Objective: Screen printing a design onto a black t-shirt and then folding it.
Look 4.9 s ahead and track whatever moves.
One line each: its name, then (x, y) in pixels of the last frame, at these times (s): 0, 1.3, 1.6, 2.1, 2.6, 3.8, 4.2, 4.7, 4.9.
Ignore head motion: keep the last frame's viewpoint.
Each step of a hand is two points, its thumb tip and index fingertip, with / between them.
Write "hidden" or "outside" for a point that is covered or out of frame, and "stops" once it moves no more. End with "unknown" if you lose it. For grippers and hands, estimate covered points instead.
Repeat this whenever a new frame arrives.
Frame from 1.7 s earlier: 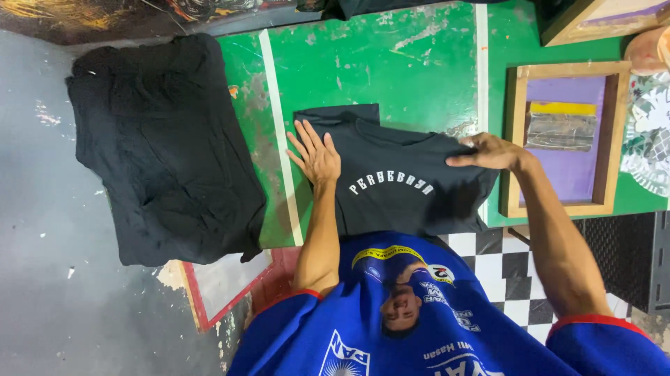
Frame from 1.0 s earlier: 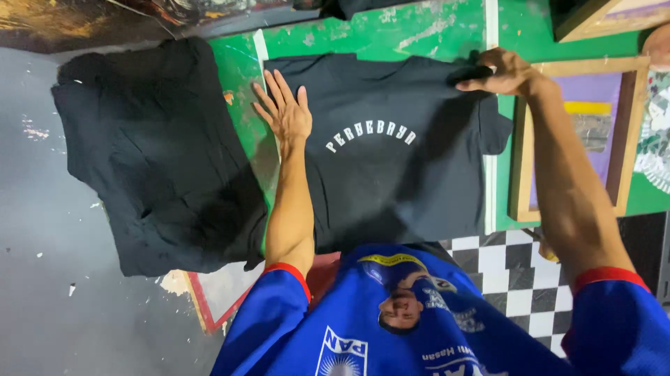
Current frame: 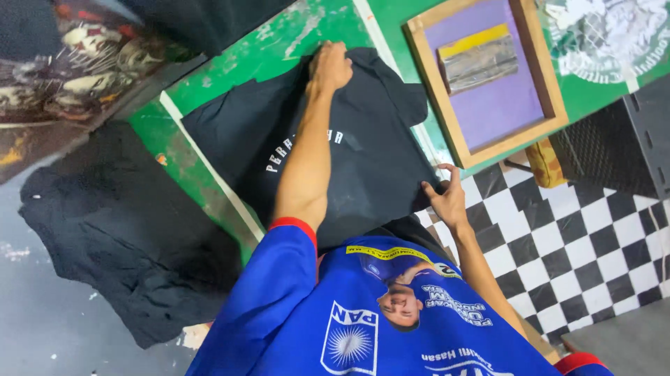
black t-shirt with white lettering: (340, 157) (329, 148) (299, 153) (300, 138) (294, 134) (299, 141) (304, 141) (311, 149) (311, 149)
left hand: (352, 60)/(345, 50) (296, 99)/(283, 79) (264, 143)/(245, 130) (254, 123)/(233, 109) (286, 208)/(273, 195) (309, 223)/(287, 216) (302, 223)/(292, 220) (266, 165)/(258, 157) (274, 121)/(270, 110)
right hand: (424, 183)/(438, 169) (418, 141)/(429, 130) (320, 129)/(322, 97) (300, 108)/(302, 68) (359, 186)/(361, 148) (379, 201)/(376, 168) (384, 187)/(386, 155) (330, 134)/(337, 121) (305, 109)/(305, 98)

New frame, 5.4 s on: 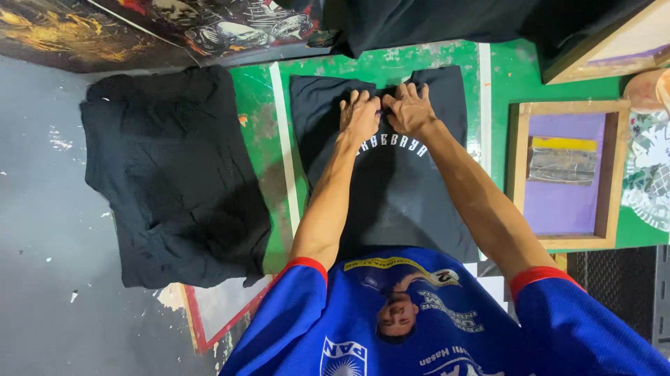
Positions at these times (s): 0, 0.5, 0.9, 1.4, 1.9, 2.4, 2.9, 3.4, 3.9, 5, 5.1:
black t-shirt with white lettering: (385, 162) (385, 181) (385, 223) (400, 315) (421, 312) (395, 306) (412, 306) (405, 287) (383, 269) (466, 222) (459, 217)
left hand: (378, 117)/(376, 109) (379, 145)/(376, 135) (382, 195)/(384, 185) (385, 319)/(395, 306) (430, 344)/(434, 294) (367, 313)/(348, 297) (402, 314)/(396, 314) (375, 270)/(356, 252) (345, 207)/(316, 205) (363, 244)/(358, 245) (359, 235)/(355, 241)
right hand: (387, 120)/(388, 104) (387, 145)/(388, 130) (386, 205)/(391, 192) (471, 350)/(493, 332) (456, 303)/(445, 301) (458, 288)/(454, 283) (436, 281)/(438, 275) (431, 269)/(431, 268) (460, 290)/(440, 277) (554, 158)/(575, 88) (555, 87)/(584, 75)

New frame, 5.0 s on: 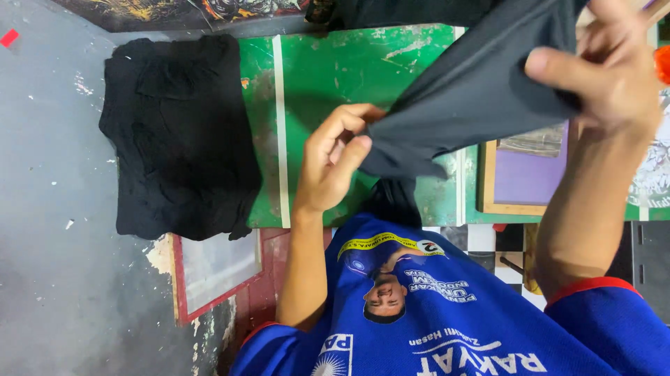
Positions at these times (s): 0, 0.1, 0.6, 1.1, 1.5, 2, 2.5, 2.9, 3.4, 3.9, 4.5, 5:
black t-shirt with white lettering: (461, 104) (454, 110) (399, 137) (413, 119) (404, 120) (403, 126) (416, 145) (411, 135) (403, 133) (423, 127) (411, 125) (409, 124)
left hand: (369, 136)/(364, 140) (366, 131)/(361, 141) (375, 124)/(376, 122) (384, 128)/(362, 133) (357, 149)/(350, 99) (328, 153)/(346, 135) (351, 185)/(350, 185) (381, 146)/(376, 141) (365, 142)/(349, 136) (396, 162)/(396, 115) (362, 140)/(368, 134) (362, 149)/(364, 127)
right hand: (537, 59)/(554, 3) (538, 11)/outside (406, 207)/(380, 211) (419, 104)/(434, 61) (434, 89)/(438, 99) (456, 160)/(448, 134) (461, 145)/(455, 142) (409, 162)/(409, 144) (420, 129)/(422, 127) (406, 145)/(392, 134) (419, 147)/(416, 140) (415, 159)/(416, 158)

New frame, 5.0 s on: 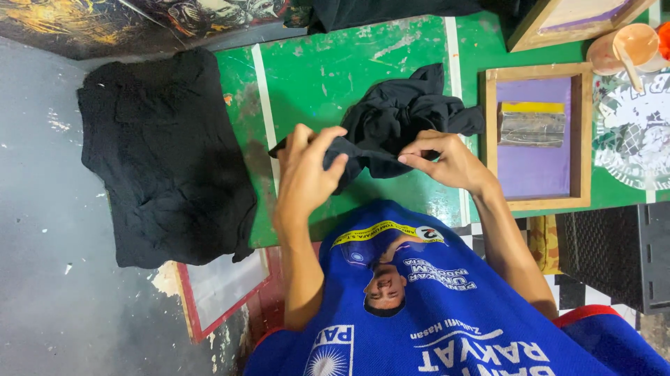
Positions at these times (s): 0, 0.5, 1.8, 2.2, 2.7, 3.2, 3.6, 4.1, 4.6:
black t-shirt with white lettering: (389, 127) (398, 120) (386, 130) (389, 119) (395, 123) (391, 125) (379, 118) stops
left hand: (344, 159)/(343, 136) (375, 165)/(367, 164) (325, 153)/(322, 138) (392, 144)/(393, 125) (382, 157)/(381, 151) (366, 189)/(356, 187) (393, 153)/(395, 138) (394, 148)/(396, 138) (390, 151)/(394, 150)
right hand: (400, 162)/(401, 160) (389, 162)/(390, 163) (426, 128)/(432, 124) (419, 133)/(431, 143) (444, 114)/(448, 114) (445, 101)/(448, 109) (404, 128)/(407, 123) (410, 124)/(415, 123) (402, 139)/(410, 127)

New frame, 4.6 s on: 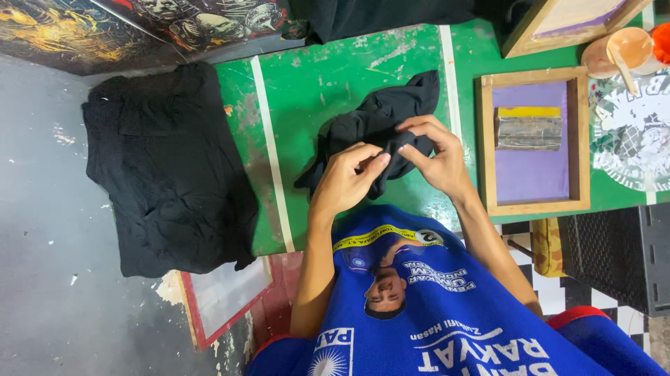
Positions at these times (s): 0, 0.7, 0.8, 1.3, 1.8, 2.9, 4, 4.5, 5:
black t-shirt with white lettering: (375, 127) (377, 128) (378, 129) (377, 129) (378, 129) (371, 134) (366, 143) (362, 154) (360, 144)
left hand: (384, 159)/(388, 157) (382, 172)/(387, 158) (377, 173)/(382, 166) (379, 179)/(384, 168) (384, 182)/(379, 146) (371, 178)/(373, 177) (373, 197)/(370, 159) (335, 221)/(326, 213) (377, 194)/(380, 196)
right hand: (396, 146)/(403, 135) (392, 169)/(390, 168) (395, 173)/(394, 173) (395, 178)/(395, 178) (391, 174)/(392, 177) (393, 182)/(395, 183) (399, 194)/(402, 193) (401, 200)/(403, 198) (402, 190)/(405, 192)

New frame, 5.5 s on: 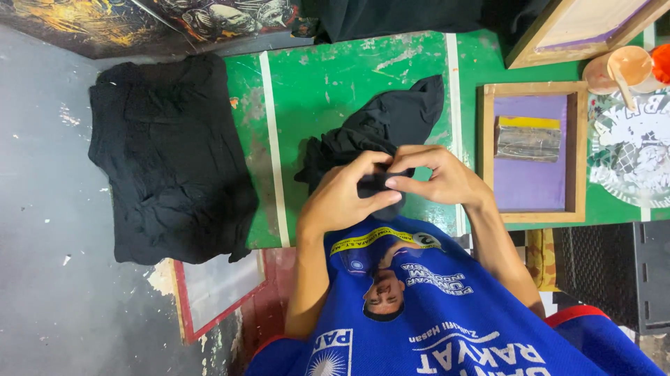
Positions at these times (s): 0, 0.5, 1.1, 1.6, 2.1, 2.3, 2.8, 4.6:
black t-shirt with white lettering: (375, 138) (372, 148) (372, 145) (376, 135) (369, 162) (387, 152) (360, 174) (450, 107)
left hand: (394, 194)/(388, 158) (361, 211)/(349, 211) (356, 213)/(358, 206) (380, 174)/(371, 144) (309, 166)/(317, 175) (369, 172)/(360, 149) (271, 179)/(280, 181) (280, 105)/(257, 82)
right hand: (390, 183)/(390, 184) (392, 183)/(395, 186) (395, 168)/(391, 166) (383, 146)/(376, 143) (392, 169)/(404, 178) (420, 151)/(435, 162) (418, 156)/(437, 168) (556, 110)/(547, 85)

